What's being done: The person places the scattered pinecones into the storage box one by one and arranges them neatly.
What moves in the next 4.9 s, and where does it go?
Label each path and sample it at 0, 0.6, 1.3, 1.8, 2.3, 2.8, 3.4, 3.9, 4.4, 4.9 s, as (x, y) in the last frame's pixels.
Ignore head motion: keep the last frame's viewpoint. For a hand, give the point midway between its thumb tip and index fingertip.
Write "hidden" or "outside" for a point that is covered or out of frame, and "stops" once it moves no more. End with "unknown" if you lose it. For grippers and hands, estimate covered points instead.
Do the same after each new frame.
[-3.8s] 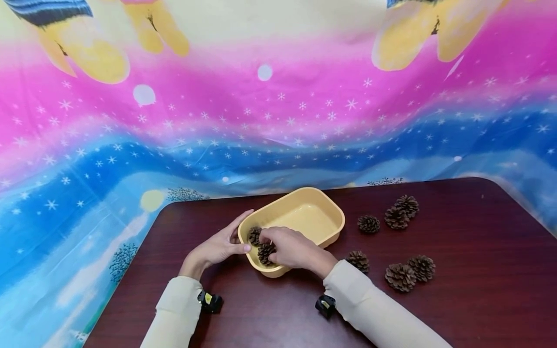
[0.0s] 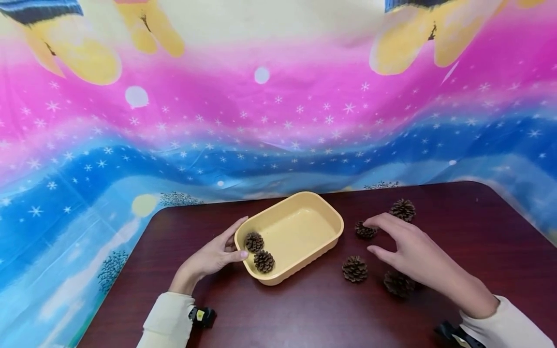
right hand: (369, 238) (390, 245) (407, 256) (409, 261) (413, 266) (415, 268) stops

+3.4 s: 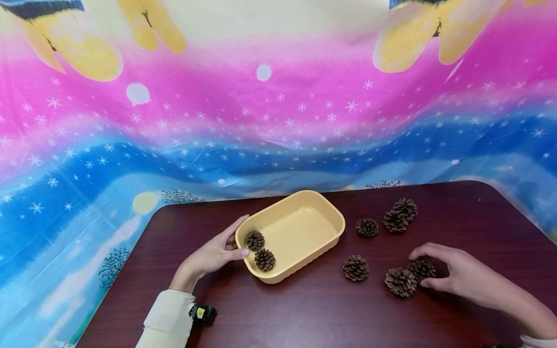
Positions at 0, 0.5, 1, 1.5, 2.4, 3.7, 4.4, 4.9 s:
brown pinecone: (421, 273) (421, 272) (421, 271) (421, 270) (419, 268) (400, 251) (382, 245) (363, 240)
right hand: (418, 272) (419, 273) (419, 273) (419, 271) (418, 269) (399, 250) (379, 244) (361, 240)

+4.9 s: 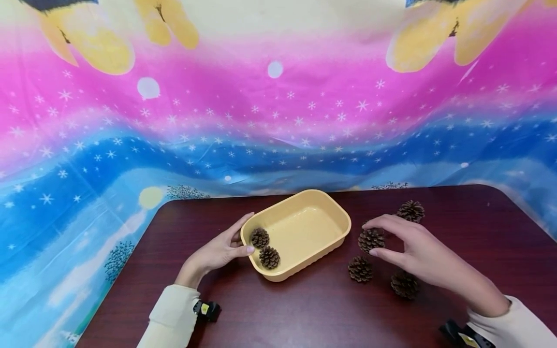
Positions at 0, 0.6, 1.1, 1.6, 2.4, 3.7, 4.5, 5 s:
brown pinecone: (372, 241) (344, 237) (328, 235) (318, 235) (308, 237) (284, 229) (277, 223) (275, 221)
right hand: (369, 241) (343, 236) (328, 234) (317, 235) (306, 238) (282, 230) (274, 223) (273, 222)

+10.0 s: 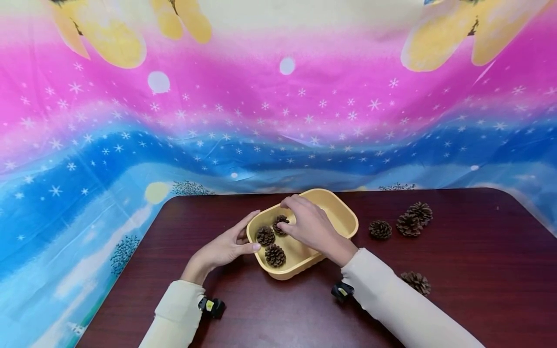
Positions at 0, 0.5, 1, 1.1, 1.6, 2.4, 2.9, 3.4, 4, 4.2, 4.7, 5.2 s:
right hand: (282, 217) (289, 217) (304, 218) (308, 218) (329, 218) (356, 229) (363, 239) (366, 250) (366, 259) (366, 263) (366, 269) (364, 269)

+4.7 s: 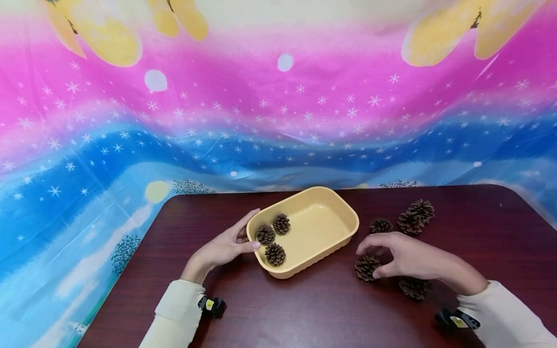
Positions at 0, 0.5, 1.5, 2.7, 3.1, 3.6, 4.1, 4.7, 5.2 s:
brown pinecone: (367, 268) (368, 268) (368, 268) (364, 268) (363, 268) (362, 269) (359, 261) (346, 251) (334, 243)
right hand: (366, 267) (365, 268) (367, 272) (362, 268) (361, 268) (359, 270) (357, 262) (342, 251) (329, 239)

